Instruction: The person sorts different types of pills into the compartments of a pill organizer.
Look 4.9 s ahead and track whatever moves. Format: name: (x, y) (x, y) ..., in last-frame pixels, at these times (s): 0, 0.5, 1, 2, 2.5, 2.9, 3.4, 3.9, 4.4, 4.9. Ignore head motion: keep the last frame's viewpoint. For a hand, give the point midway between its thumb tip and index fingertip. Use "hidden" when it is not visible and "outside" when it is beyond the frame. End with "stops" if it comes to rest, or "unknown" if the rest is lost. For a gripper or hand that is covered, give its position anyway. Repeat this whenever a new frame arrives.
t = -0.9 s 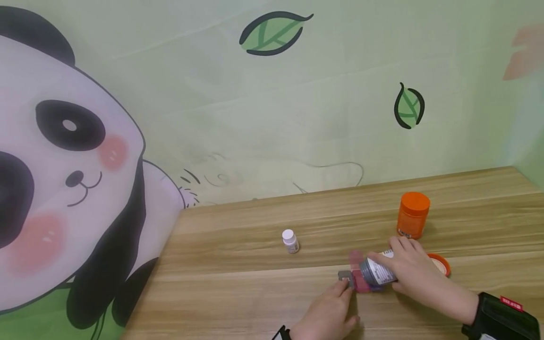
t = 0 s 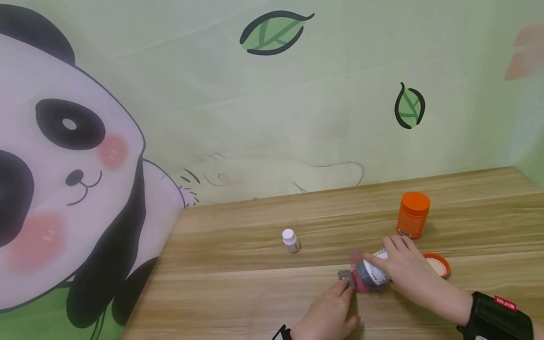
gray pill bottle with label: (378, 268) (379, 268) (373, 268) (388, 264) (384, 280) (377, 296) (368, 295) (359, 294) stops
right hand: (365, 260) (365, 259) (362, 251) (372, 258) (370, 267) (364, 283) (371, 275) (409, 245) (412, 259) (408, 257)

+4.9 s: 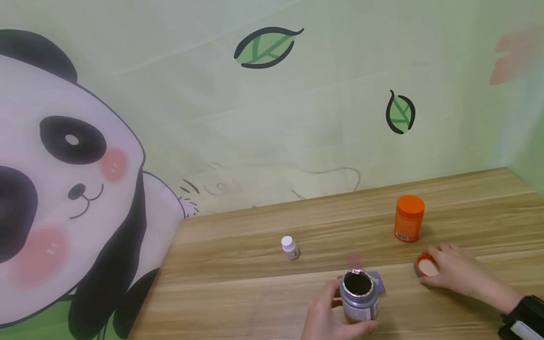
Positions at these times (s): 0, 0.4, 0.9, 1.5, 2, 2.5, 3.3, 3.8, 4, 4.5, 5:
gray pill bottle with label: (360, 298) (364, 301) (370, 303) (372, 308) (372, 312) (375, 318) (367, 306) (371, 310) (378, 322) (384, 336) (381, 331)
gray lid with orange inside: (427, 267) (407, 252) (386, 260) (373, 276) (373, 282) (374, 290) (369, 280) (374, 284) (379, 294) (388, 314) (384, 304)
left hand: (355, 292) (360, 292) (365, 295) (366, 293) (367, 295) (369, 300) (363, 286) (367, 291) (370, 302) (365, 312) (365, 305)
right hand: (406, 260) (387, 247) (372, 243) (366, 265) (365, 269) (363, 274) (359, 268) (361, 265) (366, 272) (373, 292) (368, 288)

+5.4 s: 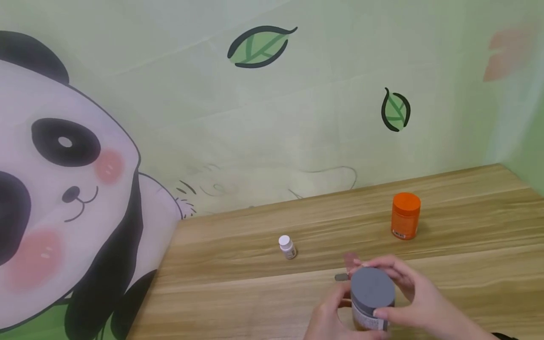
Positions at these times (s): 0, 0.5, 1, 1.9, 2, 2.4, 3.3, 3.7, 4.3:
gray pill bottle with label: (371, 315) (363, 305) (373, 320) (374, 320) (374, 320) (369, 311) (379, 320) (372, 309) (367, 300)
gray lid with orange inside: (372, 289) (365, 281) (373, 291) (377, 294) (376, 292) (374, 286) (380, 294) (375, 283) (370, 278)
left hand: (364, 295) (358, 286) (366, 300) (363, 298) (362, 297) (363, 293) (365, 299) (364, 288) (362, 280)

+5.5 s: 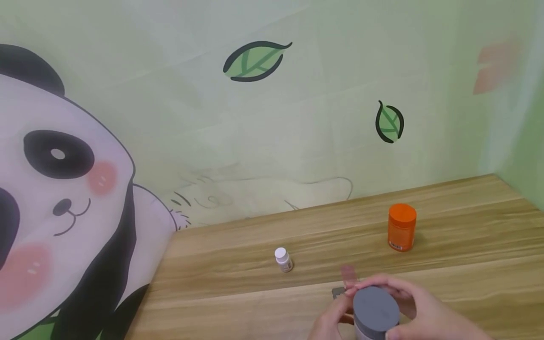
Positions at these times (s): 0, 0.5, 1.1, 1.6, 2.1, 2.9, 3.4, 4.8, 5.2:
gray pill bottle with label: (374, 332) (364, 320) (378, 337) (380, 338) (375, 336) (370, 334) (366, 327) (348, 237) (345, 240)
gray lid with orange inside: (376, 309) (367, 297) (381, 321) (382, 323) (378, 316) (372, 311) (369, 304) (346, 218) (343, 221)
three-compartment pill organizer: (346, 287) (346, 287) (346, 287) (346, 287) (346, 287) (346, 287) (346, 287) (349, 299) (348, 298)
left hand: (356, 307) (356, 299) (360, 314) (359, 314) (358, 311) (356, 308) (358, 303) (340, 305) (340, 305)
right hand: (360, 292) (353, 283) (357, 299) (360, 305) (358, 301) (356, 294) (355, 291) (336, 213) (332, 216)

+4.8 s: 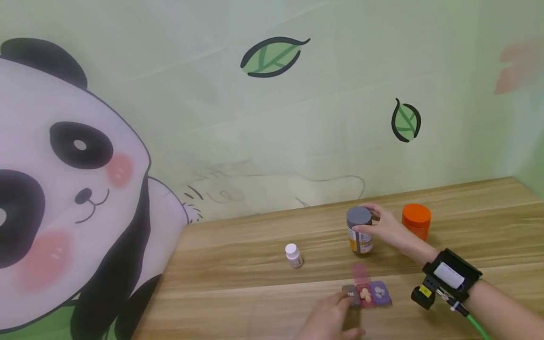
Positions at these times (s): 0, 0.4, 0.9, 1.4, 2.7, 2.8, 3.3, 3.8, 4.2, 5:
left hand: (350, 303) (350, 303) (351, 300) (349, 300) (347, 299) (347, 299) (345, 296) (338, 289) (346, 295) (347, 289)
right hand: (348, 212) (344, 215) (356, 230) (354, 258) (359, 300) (358, 298) (346, 288) (357, 289) (359, 294) (357, 294)

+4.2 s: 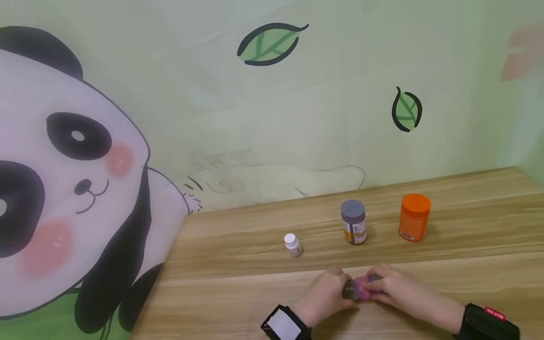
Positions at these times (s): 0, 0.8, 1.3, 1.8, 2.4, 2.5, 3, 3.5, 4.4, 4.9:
small white pill bottle: (292, 246) (292, 246) (292, 246) (292, 246) (293, 244) (293, 244) (296, 249) (302, 254) (354, 278) (361, 279)
left hand: (343, 285) (345, 279) (337, 253) (336, 257) (297, 237) (291, 236) (294, 241) (297, 242) (351, 262) (357, 270)
right hand: (357, 283) (355, 283) (355, 283) (356, 284) (356, 285) (356, 285) (357, 284) (357, 284) (341, 266) (347, 267)

